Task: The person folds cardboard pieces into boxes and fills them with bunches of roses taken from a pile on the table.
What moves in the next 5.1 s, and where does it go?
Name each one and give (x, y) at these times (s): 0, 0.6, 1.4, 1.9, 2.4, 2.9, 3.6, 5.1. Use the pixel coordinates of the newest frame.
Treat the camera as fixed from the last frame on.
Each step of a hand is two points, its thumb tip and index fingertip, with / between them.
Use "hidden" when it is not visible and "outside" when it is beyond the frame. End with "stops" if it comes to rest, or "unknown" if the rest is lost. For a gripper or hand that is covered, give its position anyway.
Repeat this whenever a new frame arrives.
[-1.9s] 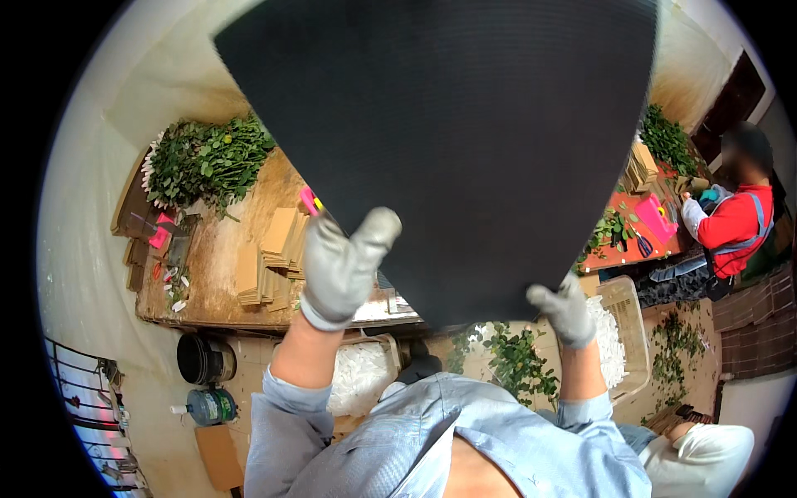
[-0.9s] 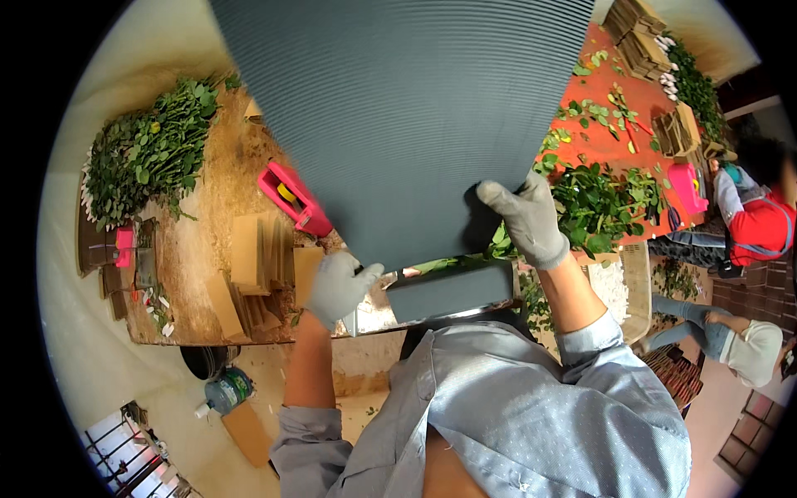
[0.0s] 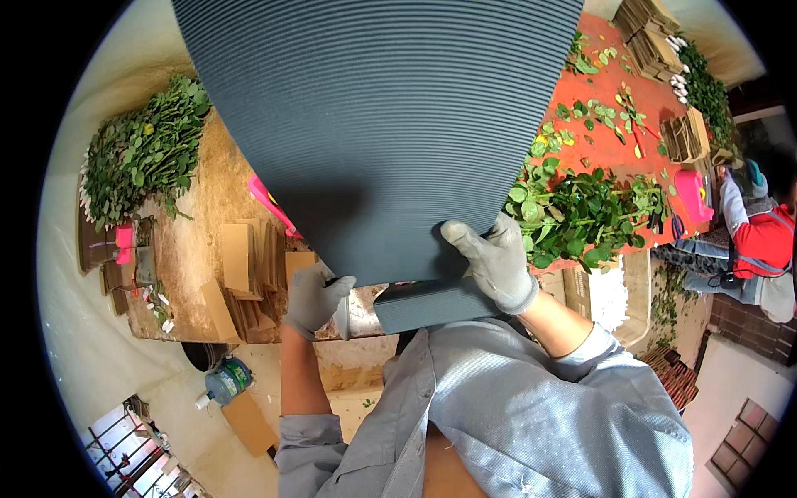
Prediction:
dark corrugated wrapping sheet: (392, 143) (418, 149) (432, 148) (459, 158) (426, 130) (420, 198) (411, 199) (417, 205)
left hand: (352, 280)/(345, 279) (393, 273)/(384, 280) (401, 274)/(391, 274) (409, 267)/(400, 265) (405, 259)/(395, 261) (360, 262)/(356, 245) (352, 229)/(348, 218) (428, 196)/(417, 205)
right hand: (446, 227)/(442, 216) (466, 215)/(463, 206) (476, 208)/(473, 203) (477, 198)/(486, 193) (411, 244)/(413, 226) (411, 233)/(413, 225) (402, 236)/(401, 231) (397, 236)/(399, 229)

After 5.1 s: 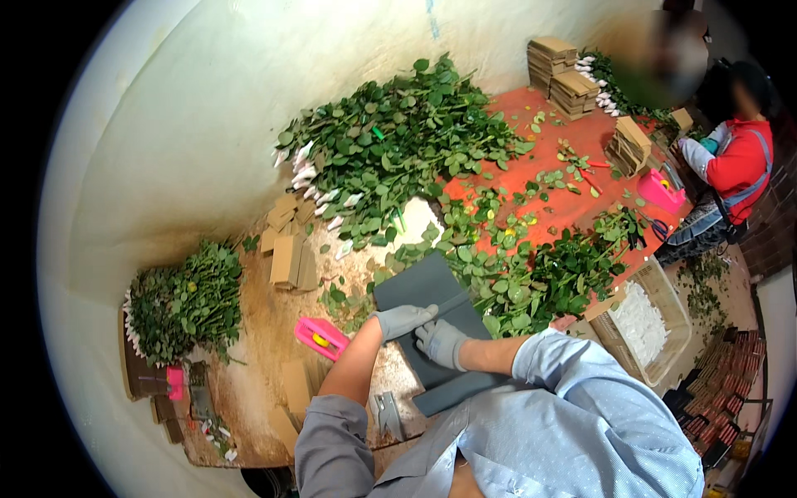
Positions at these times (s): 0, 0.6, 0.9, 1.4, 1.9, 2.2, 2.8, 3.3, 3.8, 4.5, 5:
dark corrugated wrapping sheet: (436, 317) (450, 308) (455, 306) (445, 309) (449, 323) (449, 321) (451, 322) (448, 323) (456, 320) (443, 316) (456, 327)
small brown cardboard piece: (355, 395) (355, 395) (355, 395) (355, 395) (355, 395) (355, 395) (342, 391) (438, 352) (444, 345) (434, 346) (433, 345)
left hand: (440, 308)/(436, 318) (437, 291)/(422, 300) (441, 307)/(429, 310) (433, 311)/(422, 294) (335, 395)/(325, 394) (377, 399)/(362, 401) (364, 393)/(322, 391) (435, 358)/(437, 351) (426, 358)/(420, 352) (463, 387)/(452, 367) (461, 396)/(452, 378)
right hand: (428, 345)/(429, 340) (433, 337)/(433, 332) (434, 333)/(434, 326) (437, 335)/(436, 331) (449, 339)/(440, 331) (444, 338)/(438, 332) (442, 339)/(438, 334) (456, 349)/(437, 336) (445, 338)/(460, 342) (441, 345)/(434, 333) (405, 223)/(400, 216)

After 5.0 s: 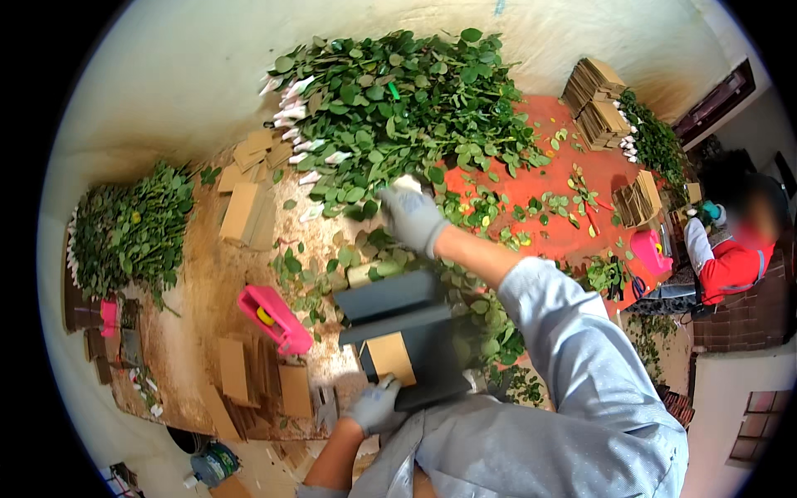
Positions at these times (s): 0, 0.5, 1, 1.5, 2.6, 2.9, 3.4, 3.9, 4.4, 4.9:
long-stemmed pink rose: hidden (414, 186) (477, 197) (431, 153) (480, 335) (479, 352) (483, 351) (485, 347) (493, 350) (493, 350)
long-stemmed pink rose: (405, 193) (402, 194) (444, 217) (456, 223) stops
white bud sleeve: hidden hidden hidden (303, 151) (379, 363) (387, 387) (388, 390) hidden hidden hidden
white bud sleeve: (311, 213) (312, 219) (338, 269) (383, 297) stops
left hand: (405, 411)/(398, 388) (395, 411)/(398, 390) (403, 410)/(397, 387) (404, 397)/(396, 385) (406, 413)/(401, 393) (384, 391)/(385, 385) (379, 391)/(376, 390) (377, 413)/(378, 388) (398, 405)/(405, 388) (396, 405)/(404, 388)
right hand: (387, 210)/(383, 201) (406, 166)/(408, 159) (446, 203)/(436, 188) (421, 163)/(414, 150) (405, 362)/(396, 353) (408, 386)/(403, 375) (409, 379)/(403, 375) (404, 383)/(400, 379) (459, 357)/(455, 342) (427, 251)/(417, 235)

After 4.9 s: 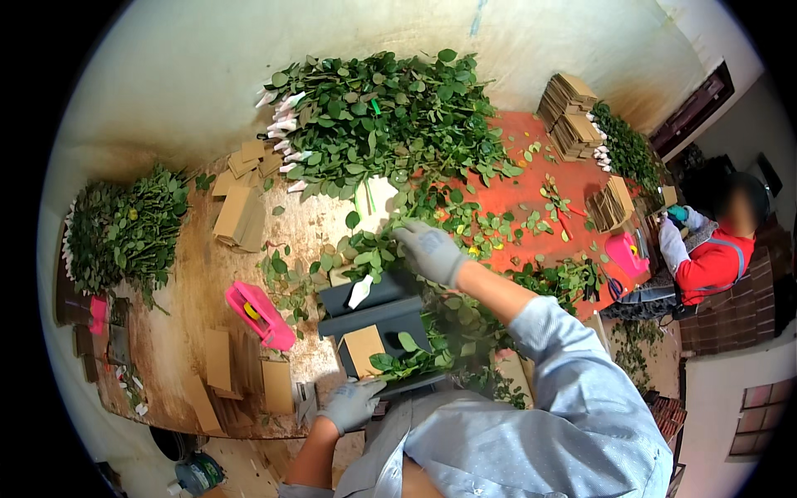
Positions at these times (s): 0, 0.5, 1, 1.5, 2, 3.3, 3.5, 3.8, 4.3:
long-stemmed pink rose: (430, 230) (430, 224) (464, 324) (454, 335) (458, 334) (450, 345) stops
white bud sleeve: (360, 291) (343, 280) (362, 362) (360, 372) (366, 369) (364, 374) (363, 372) (368, 373) (360, 371)
left hand: (375, 399)/(383, 383) (379, 400)/(386, 385) (380, 395)/(387, 378) (379, 398)/(387, 385) (379, 401)/(386, 386) (381, 407)/(383, 384) (357, 383)/(356, 367) (358, 378)/(352, 374) (337, 380)/(337, 369)
right hand: (403, 250)/(394, 236) (399, 222)/(387, 215) (428, 348)/(425, 340) (409, 348)/(411, 346) (410, 347)/(408, 341) (384, 369)/(369, 360) (386, 372)/(375, 361) (387, 368)/(373, 357) (386, 366)/(371, 354)

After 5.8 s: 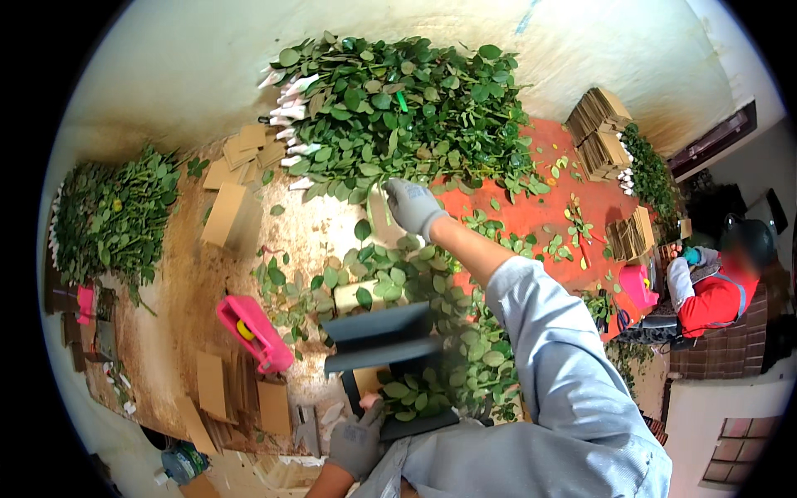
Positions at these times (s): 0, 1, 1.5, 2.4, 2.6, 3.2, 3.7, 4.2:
dark corrugated wrapping sheet: (389, 364) (385, 342) (389, 344) (391, 355) (391, 355) (392, 351) (399, 351) (403, 347)
long-stemmed pink rose: (405, 183) (456, 352) (464, 338) (464, 356) (463, 357) (464, 355) (481, 355) (481, 354)
white bud sleeve: (300, 184) (305, 404) (358, 367) (368, 383) (356, 380) (329, 398) stops
left hand: (381, 443)/(383, 415) (386, 434)/(383, 407) (381, 427)/(383, 409) (353, 394)/(351, 383) (334, 392)/(328, 384) (391, 442)/(384, 407) stops
right hand: (391, 195)/(387, 187) (468, 358)/(458, 348) (470, 359)/(468, 342) (392, 378)/(378, 368) (393, 379)/(383, 370) (392, 379)/(377, 369) (407, 382)/(397, 370) (401, 381)/(389, 368)

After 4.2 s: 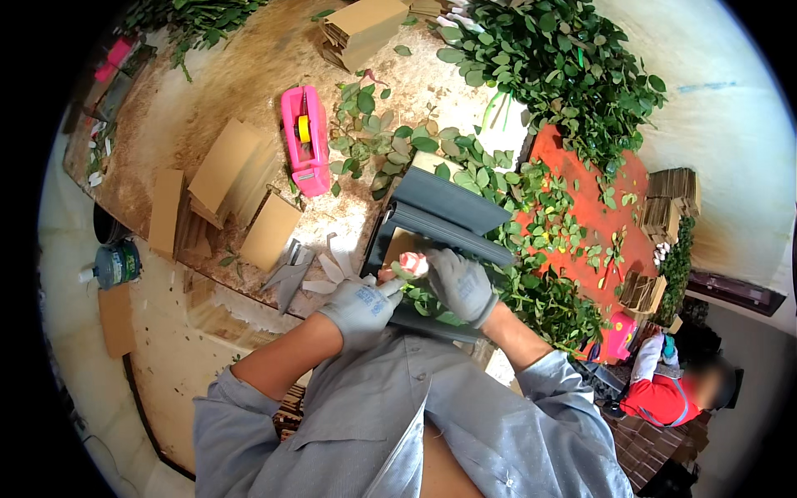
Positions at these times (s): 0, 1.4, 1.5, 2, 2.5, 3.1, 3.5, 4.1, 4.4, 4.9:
dark corrugated wrapping sheet: (442, 244) (426, 229) (438, 211) (396, 251) (391, 247) (413, 235) (436, 208) (434, 228) (431, 224) (430, 233)
long-stemmed pink rose: (508, 294) (490, 293) (490, 293) (490, 293) (490, 293) (490, 293) (490, 293) hidden hidden hidden
long-stemmed pink rose: hidden (567, 98) (567, 98) (546, 114) (552, 134) (597, 203) (552, 283) (522, 290) (507, 283) (503, 285)
left hand: (384, 328)/(395, 294) (379, 332)/(393, 285) (379, 331)/(394, 285) (347, 312)/(373, 285) (345, 302)/(369, 278) (369, 322)/(390, 282) (390, 317)/(400, 274) (391, 318)/(390, 283) (386, 319)/(388, 285) (393, 309)/(400, 266)
right hand: (430, 274)/(429, 255) (417, 259)/(418, 237) (430, 232)/(432, 211) (536, 116)/(542, 107) (527, 125)/(529, 119) (581, 215)/(589, 199) (586, 307)/(593, 298) (525, 294)/(525, 284) (413, 252)/(420, 233) (413, 256)/(408, 237)

